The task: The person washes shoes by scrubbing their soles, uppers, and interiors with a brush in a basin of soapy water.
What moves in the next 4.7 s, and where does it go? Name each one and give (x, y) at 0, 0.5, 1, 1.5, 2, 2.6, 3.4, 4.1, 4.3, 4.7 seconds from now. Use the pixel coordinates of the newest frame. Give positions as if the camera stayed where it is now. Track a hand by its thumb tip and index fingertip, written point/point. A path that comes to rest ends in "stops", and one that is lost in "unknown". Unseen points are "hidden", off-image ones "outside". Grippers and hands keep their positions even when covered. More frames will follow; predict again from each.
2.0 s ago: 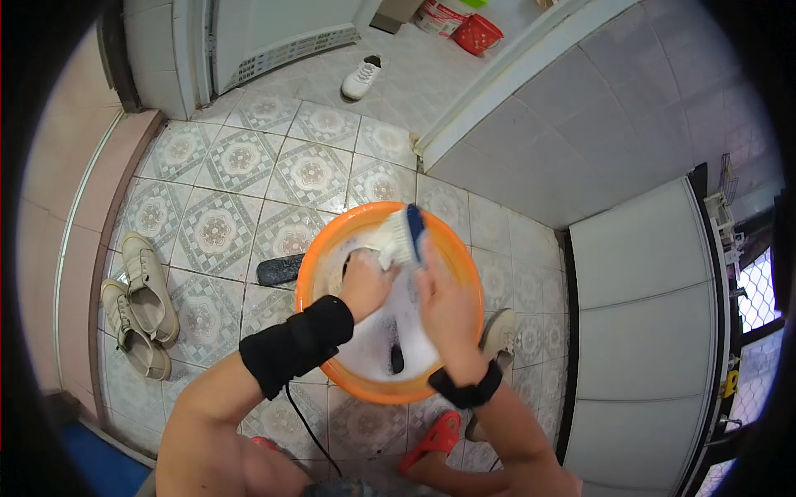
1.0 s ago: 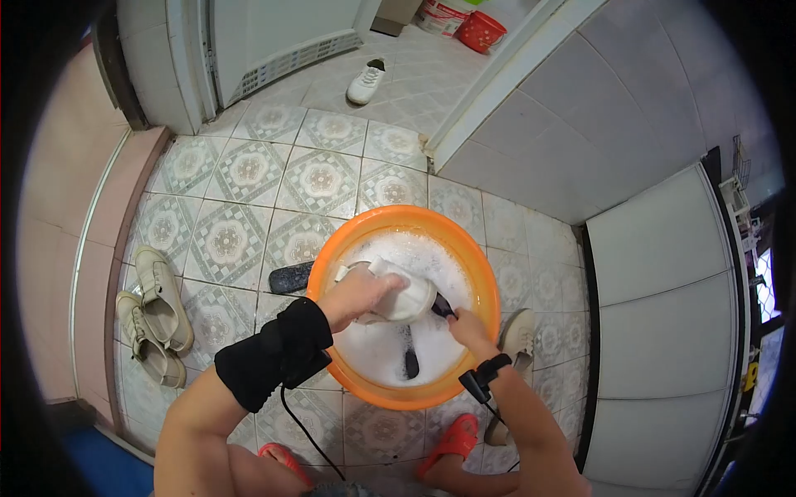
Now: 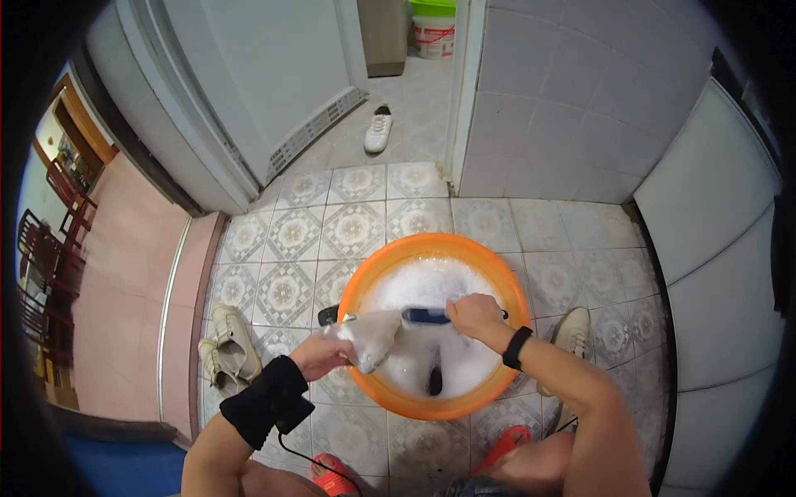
white sneaker with brown sole: (371, 335) (365, 348) (361, 345) (357, 326) (360, 320) (361, 326) (363, 346) (369, 345) (372, 337) (391, 322)
blue and white scrub brush: (427, 316) (383, 311) (384, 329) (426, 308) (400, 303) (387, 317) (392, 325) (411, 320) (442, 290) (417, 279)
left hand: (355, 350)/(363, 333) (344, 368)/(346, 347) (331, 353)/(337, 333) (320, 334)/(324, 326) (326, 331)/(332, 317) (333, 334)/(342, 319) (343, 341)/(352, 332) (343, 339)/(352, 331) (345, 338)/(351, 326) (366, 309)/(374, 306)
right hand: (442, 306)/(457, 321) (414, 302)/(427, 320) (411, 319)/(422, 333) (439, 304)/(446, 324) (414, 315)/(421, 334) (406, 324)/(413, 340) (412, 327)/(421, 346) (424, 323)/(435, 337) (454, 297)/(464, 314) (439, 282)/(452, 302)

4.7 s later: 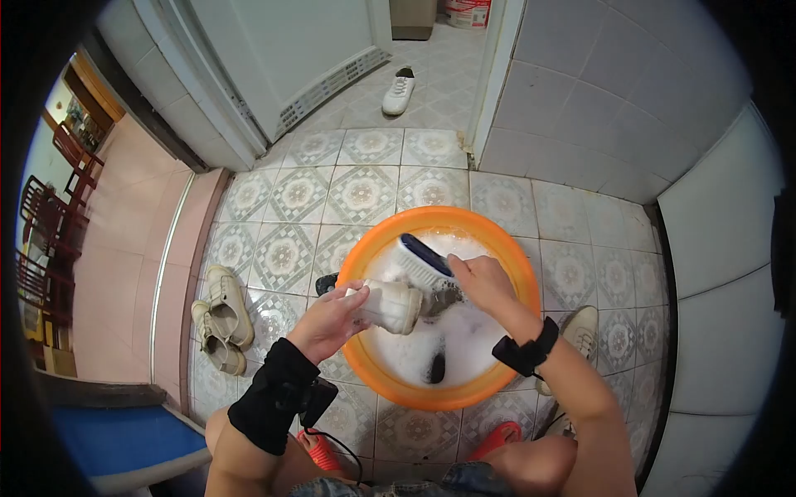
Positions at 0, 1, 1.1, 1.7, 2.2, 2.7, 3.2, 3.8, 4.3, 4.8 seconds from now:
white sneaker with brown sole: (392, 306) (394, 298) (391, 303) (375, 297) (383, 299) (376, 291) (377, 298) (359, 301) (367, 303) (357, 302)
blue and white scrub brush: (425, 258) (410, 272) (401, 286) (441, 289) (440, 290) (418, 282) (423, 291) (379, 286) (349, 322) (407, 303)
left hand: (365, 289)/(375, 285) (415, 328)/(409, 310) (415, 323)/(409, 306) (386, 330)/(381, 289) (387, 336)/(390, 294) (387, 329)/(387, 279) (382, 327)/(385, 281) (331, 278)/(352, 281) (324, 287)/(342, 282) (327, 284)/(347, 282)
right hand: (450, 266)/(462, 289) (423, 288)/(424, 307) (418, 288)/(419, 313) (464, 283)/(481, 294) (458, 267)/(467, 284) (446, 273)/(452, 291) (444, 292)/(449, 308) (405, 304)/(414, 322) (376, 340)/(391, 344) (416, 319)/(430, 322)

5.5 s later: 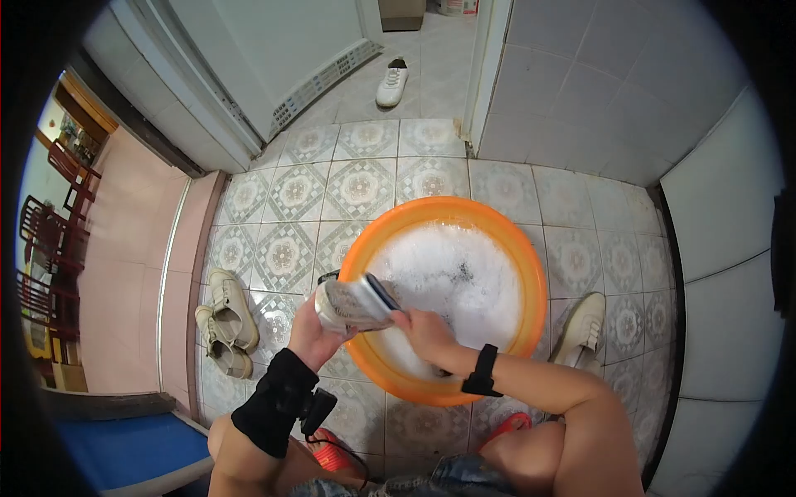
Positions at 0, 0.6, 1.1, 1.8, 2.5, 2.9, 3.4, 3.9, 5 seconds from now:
white sneaker with brown sole: (352, 306) (361, 308) (376, 312) (373, 317) (377, 305) (369, 308) (369, 298) (366, 299) (365, 277)
blue and white scrub brush: (378, 296) (454, 274) (418, 285) (394, 289) (373, 312) (417, 293) (366, 311) (377, 304) (359, 292)
left hand: (318, 283)/(344, 282) (335, 312)/(350, 300) (348, 313)/(364, 310) (333, 310)/(360, 311) (326, 302)/(359, 302) (321, 297)/(358, 298) (314, 293)/(353, 297) (311, 289)/(349, 292) (328, 265)/(359, 269)
right hand: (395, 310)/(409, 327) (460, 286)/(473, 299) (420, 304)/(433, 318) (405, 308)/(421, 319) (393, 333)/(412, 335) (425, 315)/(441, 310) (400, 326)/(417, 320) (399, 323)/(416, 316) (397, 314)/(417, 304)

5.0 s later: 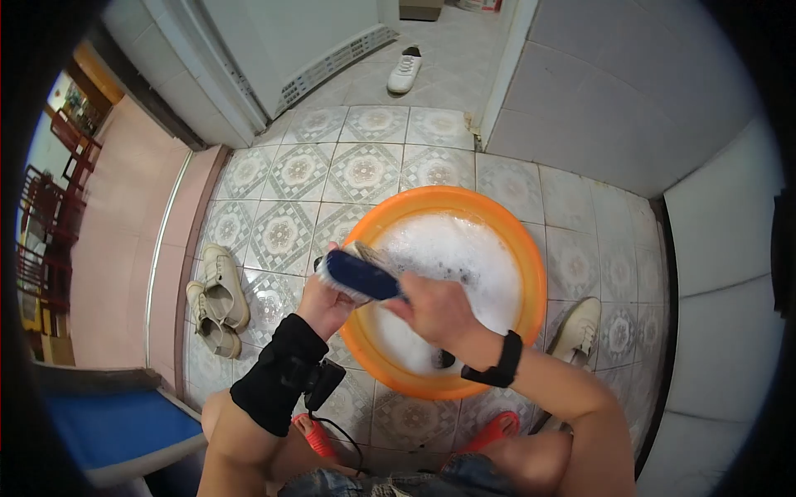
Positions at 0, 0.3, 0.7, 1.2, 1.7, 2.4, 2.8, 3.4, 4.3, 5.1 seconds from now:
white sneaker with brown sole: (367, 261) (358, 275) (361, 291) (356, 298) (346, 301) (345, 305) (347, 305) (356, 306) (377, 309) (369, 312)
blue and white scrub brush: (361, 276) (420, 270) (390, 267) (425, 278) (392, 282) (443, 277) (404, 272) (418, 273) (372, 301) (399, 277)
left hand: (329, 246)/(360, 253) (320, 240)/(353, 251) (352, 265)/(363, 267) (344, 272)/(356, 274) (311, 276)/(327, 279) (300, 288)/(319, 293) (299, 290)/(318, 293) (338, 306)/(338, 296) (351, 321)/(351, 311) (349, 320)/(348, 312)
right hand: (398, 302)/(419, 293) (437, 296)/(451, 291) (417, 275)/(410, 279) (431, 260)/(452, 281) (417, 278)/(432, 301) (441, 274)/(447, 293) (402, 281)/(412, 298) (422, 279)/(432, 298) (387, 310)/(402, 324) (404, 286)/(418, 305)

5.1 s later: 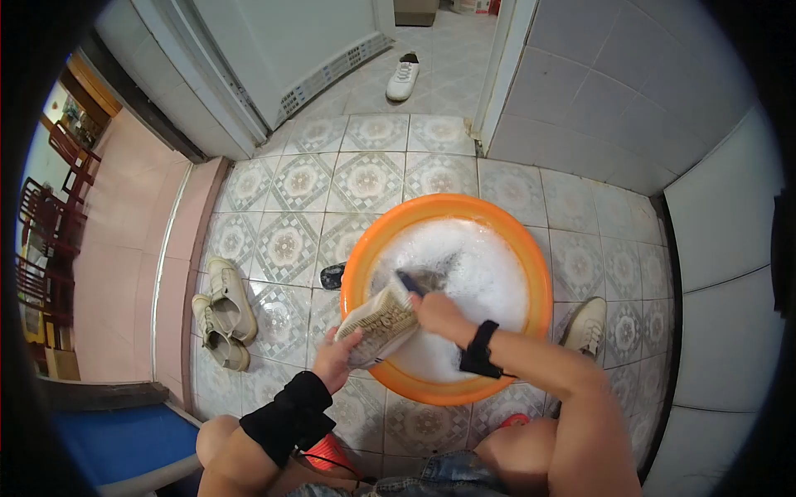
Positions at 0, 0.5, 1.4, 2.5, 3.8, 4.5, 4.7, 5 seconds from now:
blue and white scrub brush: (407, 286) (422, 287) (435, 283) (411, 284) (432, 288) (385, 326) (426, 291) (393, 314)
left hand: (359, 331)/(358, 323) (358, 330)/(356, 323) (358, 328)/(359, 321) (355, 328)/(356, 323) (359, 325)/(358, 319) (355, 322)/(355, 319) (354, 320)/(356, 316) (345, 313)/(360, 312)
right hand: (413, 295)/(427, 313) (422, 298)/(434, 316) (433, 294)/(445, 312) (413, 289)/(427, 304) (433, 301)/(446, 316) (397, 337)/(412, 351) (425, 306)/(438, 322) (402, 329)/(416, 342)

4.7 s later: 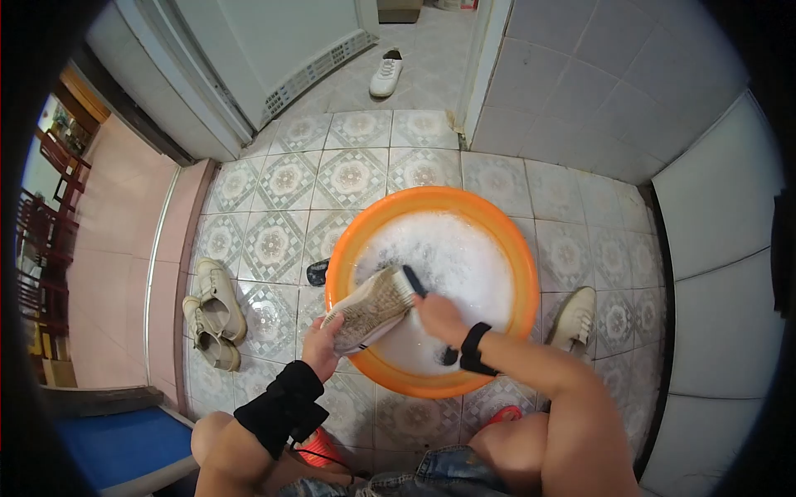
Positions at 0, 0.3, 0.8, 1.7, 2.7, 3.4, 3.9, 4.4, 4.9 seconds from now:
blue and white scrub brush: (410, 283) (376, 307) (379, 302) (366, 305) (363, 300) (362, 297) (357, 305) (405, 274) (410, 265)
left hand: (338, 315)/(341, 311) (329, 307)/(344, 306) (329, 306)/(340, 304) (326, 303)/(340, 307) (326, 301)/(340, 310) (316, 299)/(338, 305) (324, 303)/(335, 299) (330, 295)/(333, 296) (334, 298)/(337, 295)
right hand: (410, 299)/(423, 314) (386, 322)/(401, 335) (394, 312)/(410, 328) (382, 316)/(400, 328) (376, 315)/(395, 324) (384, 314)/(403, 320) (380, 319)/(399, 319) (406, 295)/(424, 297) (412, 289)/(429, 293)

